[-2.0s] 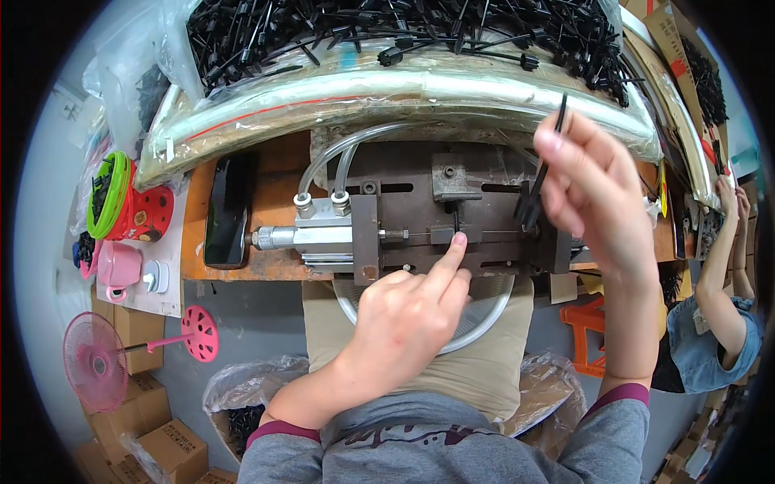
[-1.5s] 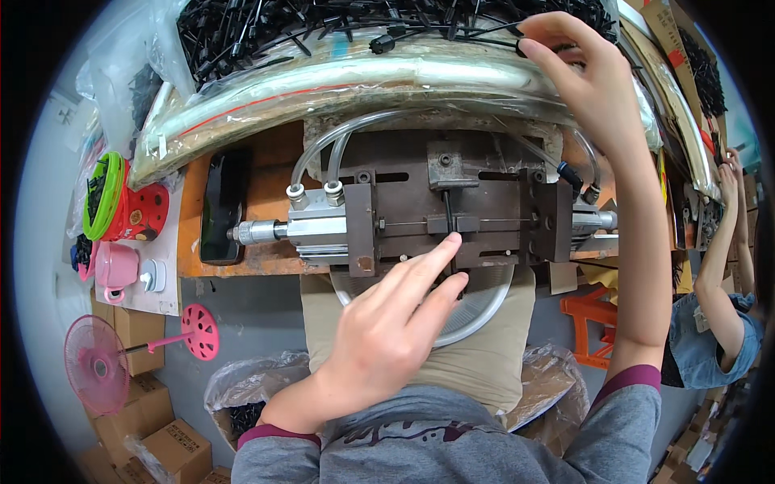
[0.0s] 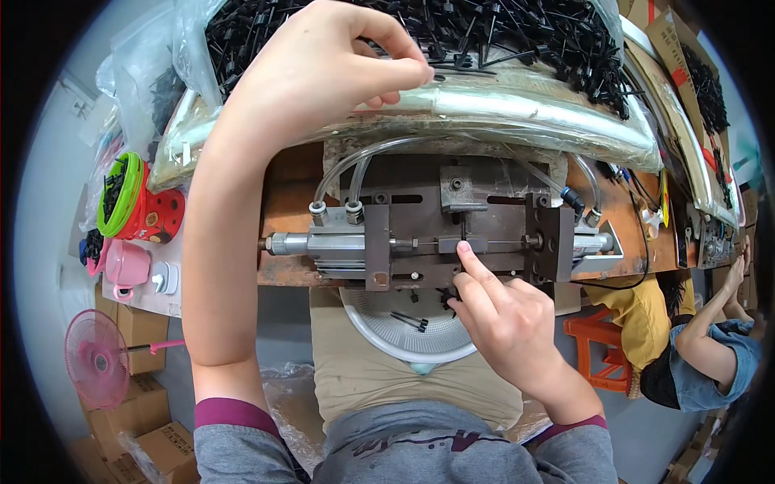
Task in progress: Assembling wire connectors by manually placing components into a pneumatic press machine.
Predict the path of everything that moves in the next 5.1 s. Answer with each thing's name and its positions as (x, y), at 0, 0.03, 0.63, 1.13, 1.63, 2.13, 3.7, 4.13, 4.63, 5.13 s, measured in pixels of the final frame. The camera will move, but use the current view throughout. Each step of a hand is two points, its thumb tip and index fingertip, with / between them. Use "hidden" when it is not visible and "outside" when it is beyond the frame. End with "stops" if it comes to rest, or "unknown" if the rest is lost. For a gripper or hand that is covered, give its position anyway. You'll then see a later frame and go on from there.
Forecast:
black plastic connector stem: hidden hidden (471, 256) (463, 241) (461, 244) hidden hidden hidden hidden hidden
bunch of black connector stems: hidden hidden hidden (508, 68) (571, 87) (506, 327) (519, 328) (520, 331) (524, 319) (528, 315)
left hand: (421, 81)/(409, 73) (416, 87)/(403, 79) (457, 327)/(470, 297) (459, 309)/(463, 289) (464, 311)/(470, 285) (461, 336)/(478, 303) (440, 319)/(459, 297) (448, 309)/(463, 286) (474, 380)/(497, 351) (456, 308)/(463, 286)
right hand: (465, 302)/(467, 286) (465, 303)/(468, 285) (471, 41)/(460, 25) (505, 70)/(498, 55) (597, 58)/(576, 60) (507, 306)/(509, 295) (534, 307)/(525, 300) (520, 330)/(519, 312) (508, 328)/(510, 312) (532, 325)/(531, 300)

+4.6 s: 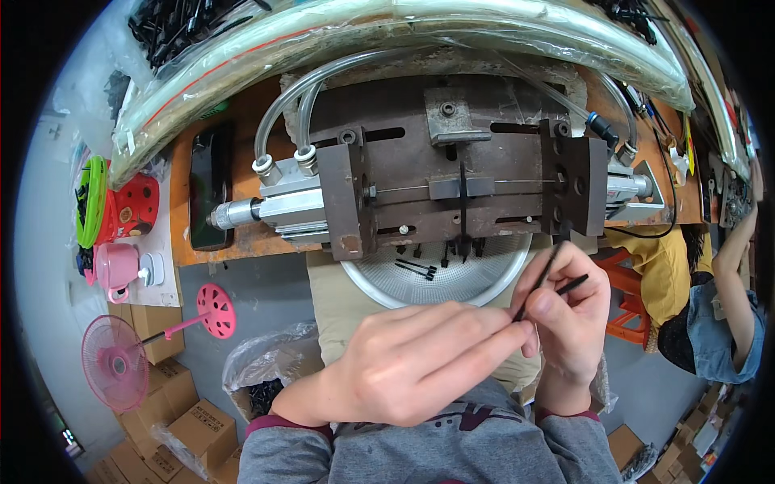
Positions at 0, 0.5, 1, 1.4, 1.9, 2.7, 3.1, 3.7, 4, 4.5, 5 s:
bunch of black connector stems: (545, 284) (551, 279) (537, 252) (462, 187) (463, 177) hidden hidden hidden hidden hidden hidden
black plastic connector stem: hidden (461, 185) (459, 204) hidden hidden hidden hidden hidden hidden hidden hidden
bunch of black connector stems: hidden hidden hidden hidden hidden outside outside (556, 260) (629, 267) (605, 283) (575, 299)
black plastic connector stem: hidden hidden hidden hidden hidden hidden hidden (430, 288) (469, 261) (463, 194) (461, 186)
left hand: (483, 359)/(512, 328) (460, 266)/(467, 240) (487, 335)/(511, 308) (463, 272)/(464, 251) (465, 261)/(465, 241) (475, 316)/(494, 276) (475, 311)/(485, 262) (436, 331)/(439, 226) (445, 309)/(478, 265) (450, 274)/(463, 239) (453, 272)/(465, 240)
right hand: (525, 297)/(528, 274) (555, 293)/(554, 259) (549, 233)/(548, 208) outside outside outside outside (548, 242)/(539, 223) (588, 248)/(592, 226) (571, 270)/(582, 251) (536, 299)/(558, 294)

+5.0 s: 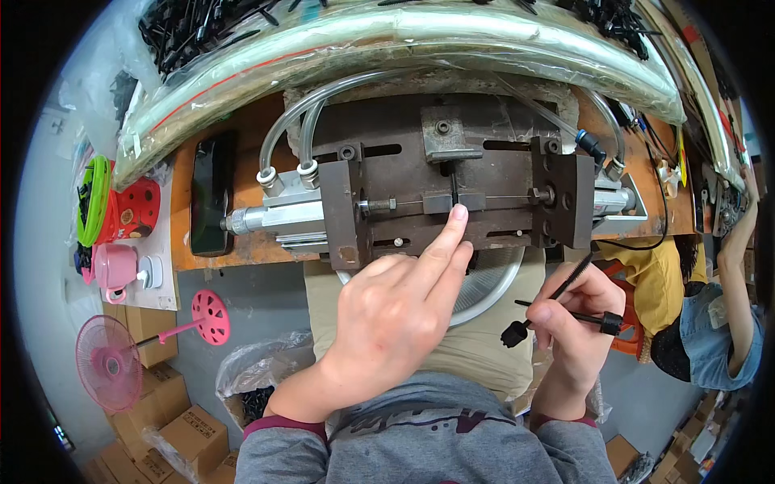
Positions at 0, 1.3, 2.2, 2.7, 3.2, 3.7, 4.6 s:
bunch of black connector stems: (563, 309) (516, 263) (458, 202) (465, 241) hidden hidden hidden
left hand: (446, 283)/(458, 253) (456, 274)/(463, 249) (461, 392)/(458, 369) outside outside (421, 404)/(446, 409) (416, 324)/(421, 317)
right hand: (525, 309)/(547, 304) (486, 329)/(506, 301) (467, 268)/(468, 260) (463, 290)/(466, 279) (431, 337)/(427, 314) outside (471, 0)/outside

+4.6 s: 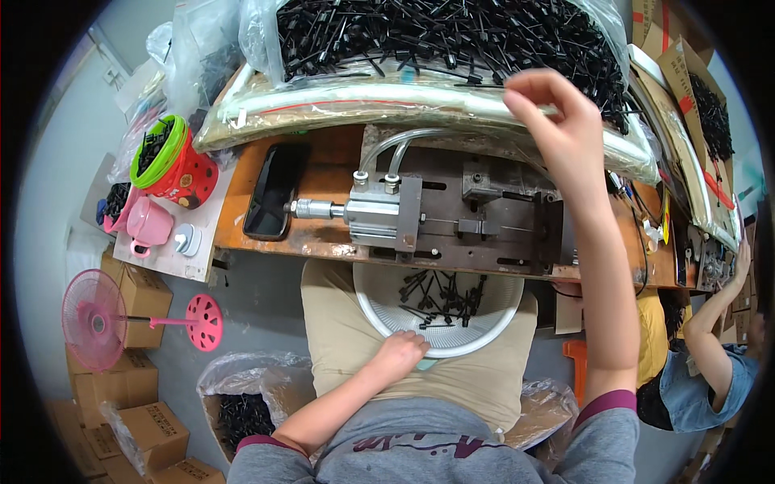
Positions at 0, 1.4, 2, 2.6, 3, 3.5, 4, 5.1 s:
bunch of black connector stems: hidden (522, 42) (500, 60) (540, 19) (555, 13) (521, 151) (480, 302) (425, 271)
black plastic connector stem: hidden hidden hidden hidden hidden hidden (517, 263) (478, 235)
left hand: (416, 355)/(421, 349) (424, 362)/(429, 350) (423, 362)/(429, 350) (423, 362)/(428, 349) (423, 363)/(431, 347) (471, 325)/(445, 220) (481, 323)/(487, 299) (429, 297)/(431, 304)
right hand: (508, 94)/(511, 91) (517, 64)/(502, 37) (500, 80)/(501, 58) (525, 34)/(526, 16) (542, 5)/(544, 4) (539, 137)/(537, 131) (504, 266)/(500, 260) (482, 284)/(481, 266)

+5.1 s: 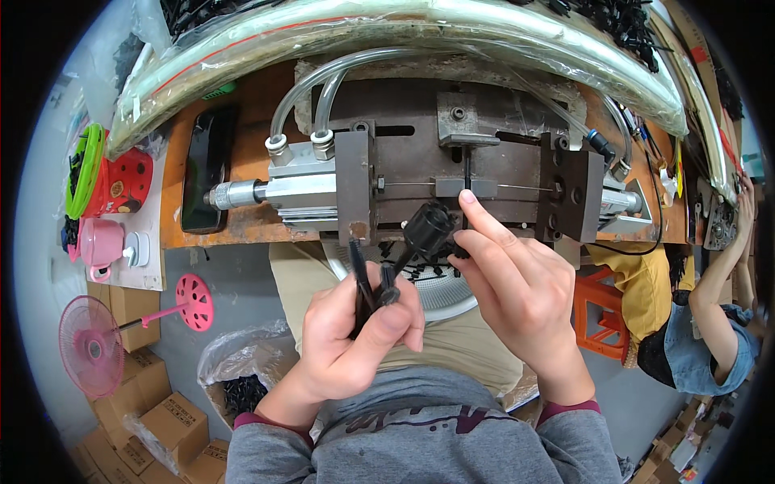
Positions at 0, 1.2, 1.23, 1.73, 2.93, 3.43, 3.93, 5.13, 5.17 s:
bunch of black connector stems: (394, 266) (378, 291) (380, 291) (361, 293) (380, 280) (389, 283) (367, 286) (370, 274) (372, 268)
black plastic connector stem: hidden (481, 231) (475, 226) (468, 194) hidden hidden hidden hidden hidden
left hand: (401, 308)/(405, 310) (387, 298)/(416, 311) (389, 298)/(417, 310) (377, 285)/(417, 293) (383, 267)/(425, 276) (393, 276)/(437, 284) (395, 299)/(426, 271) (409, 300)/(413, 230) (420, 301)/(417, 225)
right hand: (476, 259)/(474, 238) (474, 286)/(486, 262) (473, 283)/(482, 260) (478, 264)/(474, 239) (477, 261)/(475, 235) (429, 346)/(434, 326) (476, 275)/(476, 252) (469, 270)/(470, 249) (469, 267)/(469, 246)

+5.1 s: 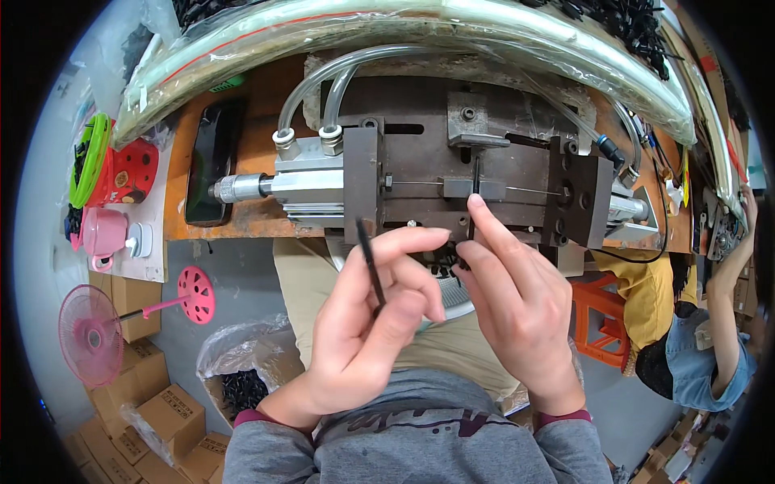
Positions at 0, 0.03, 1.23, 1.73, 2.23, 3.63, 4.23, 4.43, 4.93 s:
bunch of black connector stems: (373, 272) (375, 266) (476, 186) (473, 175) (473, 217) hidden hidden hidden hidden
bunch of black connector stems: hidden hidden outside outside (624, 25) (611, 274) (568, 303) (540, 300) (551, 290)
black plastic connector stem: hidden hidden hidden hidden hidden (474, 188) (473, 210) hidden hidden
black plastic connector stem: hidden hidden hidden hidden hidden hidden hidden (515, 330) (493, 319)
left hand: (412, 300)/(418, 229) (423, 302)/(422, 225) (467, 272)/(470, 250) (465, 262)/(469, 242) (461, 315)/(468, 283) (461, 263)/(472, 238) (511, 369)/(527, 307) (502, 368)/(521, 319) (479, 386)/(497, 344)
right hand: (473, 271)/(475, 250) (473, 269)/(474, 247) outside outside outside/(593, 10) (638, 265)/(609, 261) (518, 301)/(554, 281) (500, 313)/(515, 287) (500, 300)/(533, 277)

